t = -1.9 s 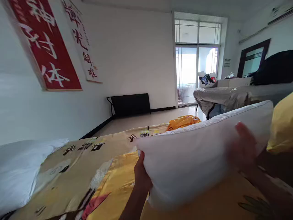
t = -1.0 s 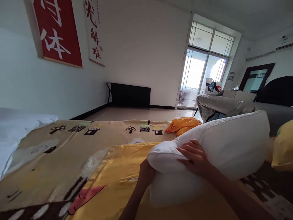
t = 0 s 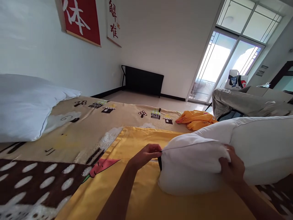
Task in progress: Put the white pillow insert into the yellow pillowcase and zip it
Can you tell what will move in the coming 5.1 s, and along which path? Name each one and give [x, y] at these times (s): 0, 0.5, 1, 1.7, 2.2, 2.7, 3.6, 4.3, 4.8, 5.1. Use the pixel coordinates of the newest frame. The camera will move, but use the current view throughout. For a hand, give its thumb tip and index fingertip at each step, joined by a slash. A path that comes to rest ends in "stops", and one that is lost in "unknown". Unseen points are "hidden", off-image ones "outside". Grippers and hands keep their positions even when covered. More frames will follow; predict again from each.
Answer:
white pillow insert: [227, 153] [227, 156] [237, 162] [222, 152] [228, 152] [227, 148] [261, 142] [247, 168] [244, 169] [243, 165]
left hand: [162, 155]/[161, 155] [167, 164]/[174, 167] [171, 165]/[174, 165] [171, 151]/[172, 143] [167, 147]/[169, 143] [162, 145]/[164, 138] [193, 168]/[203, 142] [183, 173]/[183, 137] [182, 160]/[177, 159] [179, 157]/[177, 155]
right hand: [221, 156]/[217, 154] [236, 146]/[236, 157] unknown

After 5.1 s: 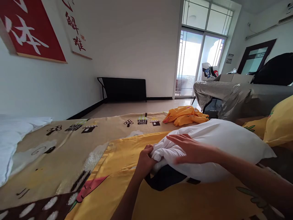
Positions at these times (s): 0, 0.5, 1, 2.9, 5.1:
white pillow insert: [211, 147] [206, 143] [202, 140] [203, 146] [212, 154]
yellow pillowcase with carrot print: [172, 199] [172, 199] [172, 199] [155, 188] [163, 193]
left hand: [162, 156]/[160, 155] [158, 154]/[159, 153] [159, 155]/[159, 158] [139, 175]/[144, 176] [151, 138]/[147, 139]
right hand: [177, 161]/[167, 140] [183, 158]/[167, 133] [177, 150]/[162, 143] [170, 153]/[165, 150] [161, 161]/[158, 154]

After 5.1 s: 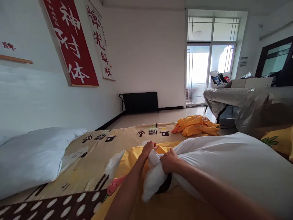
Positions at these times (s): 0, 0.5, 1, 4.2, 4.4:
white pillow insert: [217, 166] [217, 160] [213, 161] [226, 161] [225, 167]
yellow pillowcase with carrot print: [167, 202] [166, 196] [161, 197] [143, 163] [147, 161]
left hand: [158, 147]/[155, 148] [165, 143]/[162, 144] [152, 150]/[150, 153] [170, 132]/[170, 134] [185, 137]/[185, 141]
right hand: [166, 170]/[163, 163] [170, 159]/[164, 157] [169, 160]/[163, 156] [176, 162]/[170, 151] [175, 149]/[176, 151]

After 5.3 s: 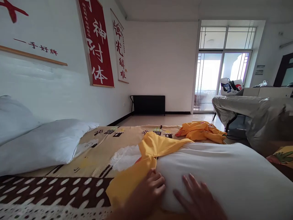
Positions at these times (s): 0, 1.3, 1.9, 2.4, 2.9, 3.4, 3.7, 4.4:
white pillow insert: [220, 180] hidden [217, 173] [215, 176] [207, 174] [206, 179] [208, 181] [194, 168]
yellow pillowcase with carrot print: [140, 171] [151, 170] [155, 163] [151, 164] [140, 175] [142, 170] [140, 170] [137, 155]
left hand: [163, 192]/[161, 195] [218, 178]/[210, 182] [152, 190]/[151, 195] [172, 189]/[175, 186] [181, 209]/[178, 216] [134, 183]/[133, 206] unknown

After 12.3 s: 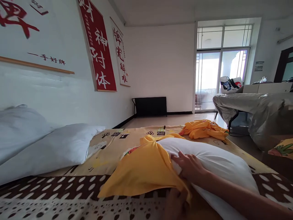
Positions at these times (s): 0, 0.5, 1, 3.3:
white pillow insert: [208, 168] [206, 168] [205, 159] [219, 164]
yellow pillowcase with carrot print: [143, 169] [137, 177] [143, 164] [169, 159]
right hand: [181, 172]/[172, 160] [183, 182]/[175, 176] [184, 175]/[182, 173] [196, 174]/[193, 174]

